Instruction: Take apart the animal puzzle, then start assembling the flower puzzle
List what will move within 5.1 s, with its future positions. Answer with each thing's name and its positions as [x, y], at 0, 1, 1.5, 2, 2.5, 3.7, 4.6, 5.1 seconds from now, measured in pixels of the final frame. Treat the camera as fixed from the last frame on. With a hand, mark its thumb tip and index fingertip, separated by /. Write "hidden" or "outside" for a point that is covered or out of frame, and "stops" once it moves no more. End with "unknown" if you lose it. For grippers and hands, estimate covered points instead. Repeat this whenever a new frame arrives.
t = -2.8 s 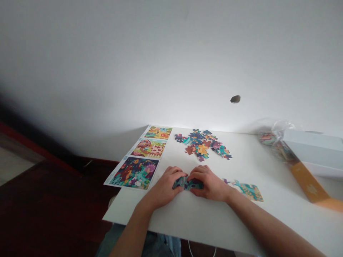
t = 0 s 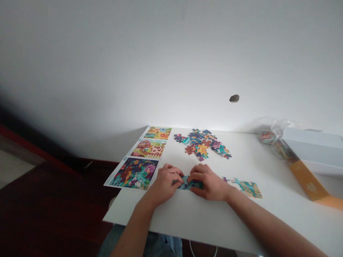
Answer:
left hand: [181, 182]/[184, 186] [178, 182]/[182, 177] [183, 189]/[183, 177] [177, 185]/[180, 175] [168, 183]/[173, 173] [168, 181]/[171, 174] [168, 181]/[171, 174] [174, 184]/[180, 176]
right hand: [193, 190]/[188, 183] [197, 187]/[197, 187] [200, 186]/[200, 187] [201, 184]/[204, 187] [204, 182]/[210, 186] [210, 184]/[207, 174] [210, 184]/[209, 177] [202, 187]/[199, 171]

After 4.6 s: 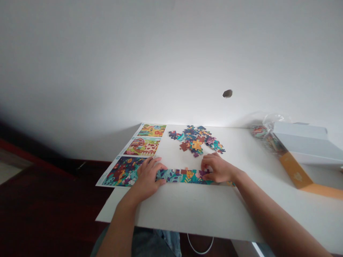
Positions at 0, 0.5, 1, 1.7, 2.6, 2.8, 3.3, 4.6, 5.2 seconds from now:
left hand: [162, 178]/[165, 171] [169, 180]/[174, 172] [172, 180]/[178, 174] [173, 181]/[183, 177] [177, 181]/[184, 178] [176, 181]/[183, 177] [185, 181]/[191, 179] [165, 176]/[170, 170] [164, 175]/[166, 170]
right hand: [204, 179]/[204, 172] [196, 182]/[193, 167] [189, 184]/[187, 171] [192, 181]/[191, 170] [195, 176]/[191, 171] [195, 175]/[190, 171] [194, 176]/[191, 172] [207, 175]/[203, 174] [207, 174]/[206, 172]

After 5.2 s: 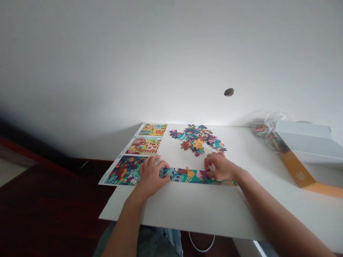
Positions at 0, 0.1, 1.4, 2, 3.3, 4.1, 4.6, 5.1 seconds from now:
purple and turquoise puzzle piece: [198, 152] [198, 152] [198, 152] [198, 152] [198, 152] [196, 151] [190, 166] [196, 162]
left hand: [165, 174]/[168, 169] [165, 174]/[167, 169] [176, 182]/[182, 172] [176, 181]/[182, 173] [192, 185]/[200, 182] [187, 173]/[187, 160] [185, 168]/[187, 168] [192, 178]/[192, 167]
right hand: [208, 173]/[207, 171] [208, 173]/[208, 172] [205, 169]/[206, 172] [206, 169]/[207, 173] [202, 159]/[199, 148] [202, 156]/[199, 149] [193, 164]/[192, 164] [199, 158]/[198, 158]

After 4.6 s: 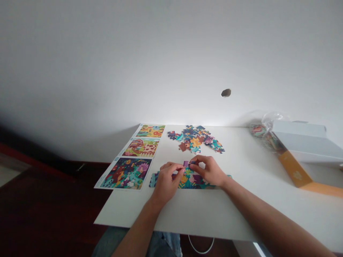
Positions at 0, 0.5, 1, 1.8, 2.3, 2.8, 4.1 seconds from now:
purple and turquoise puzzle piece: [188, 167] [194, 163] [225, 166] [215, 157] [209, 153] hidden hidden
teal puzzle piece: hidden hidden hidden hidden [214, 144] [215, 146] [221, 167]
left hand: [183, 169]/[185, 170] [190, 179]/[190, 169] [192, 185]/[198, 183] [215, 158]/[219, 153] [208, 157]/[212, 156] [207, 157]/[211, 154] [218, 183]/[220, 163]
right hand: [191, 166]/[190, 166] [197, 159]/[196, 160] [225, 160]/[224, 161] [216, 155]/[217, 154] [219, 152]/[215, 142] [218, 152]/[218, 152] [223, 173]/[219, 161]

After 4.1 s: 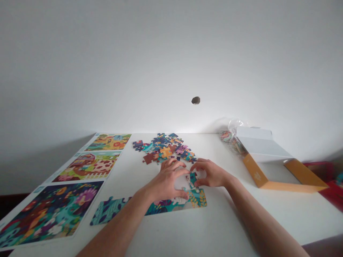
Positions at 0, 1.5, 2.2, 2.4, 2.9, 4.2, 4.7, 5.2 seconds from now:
teal puzzle piece: [193, 179] [193, 177] [193, 178] [194, 178] [195, 182] [185, 165] stops
dark blue floral puzzle piece: hidden hidden hidden hidden hidden [191, 157] [192, 158] [207, 155]
left hand: [189, 201]/[191, 175] [188, 199]/[191, 181] [187, 199]/[187, 184] [187, 199]/[188, 184] [188, 199]/[187, 183] [181, 173]/[182, 173] [182, 170]/[184, 171] [179, 169]/[182, 167]
right hand: [195, 187]/[191, 172] [201, 182]/[188, 171] [198, 185]/[190, 172] [199, 186]/[190, 171] [200, 187]/[192, 174] [195, 163]/[192, 158] [195, 161]/[193, 157] [206, 158]/[209, 152]

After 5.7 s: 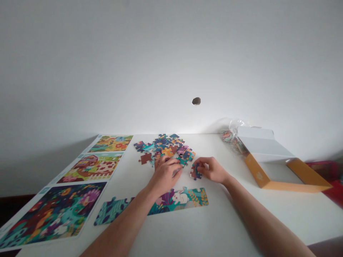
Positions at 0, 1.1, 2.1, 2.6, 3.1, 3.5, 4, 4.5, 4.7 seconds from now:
dark blue floral puzzle piece: [196, 171] [198, 183] [198, 182] [199, 181] [200, 160] [191, 156] hidden hidden hidden
navy and teal puzzle piece: hidden hidden hidden hidden hidden [182, 160] [184, 163] [186, 165] [187, 167]
left hand: [180, 170]/[184, 168] [190, 198]/[191, 180] [189, 196]/[195, 187] [188, 197]/[184, 188] [189, 194]/[186, 187] [180, 172]/[181, 167] [180, 172]/[181, 168] [181, 173]/[182, 170] [181, 174]/[182, 171]
right hand: [198, 168]/[194, 168] [199, 180]/[193, 178] [195, 184]/[195, 174] [197, 196]/[195, 177] [200, 159]/[198, 153] [191, 168]/[188, 155] [190, 171]/[187, 161] stops

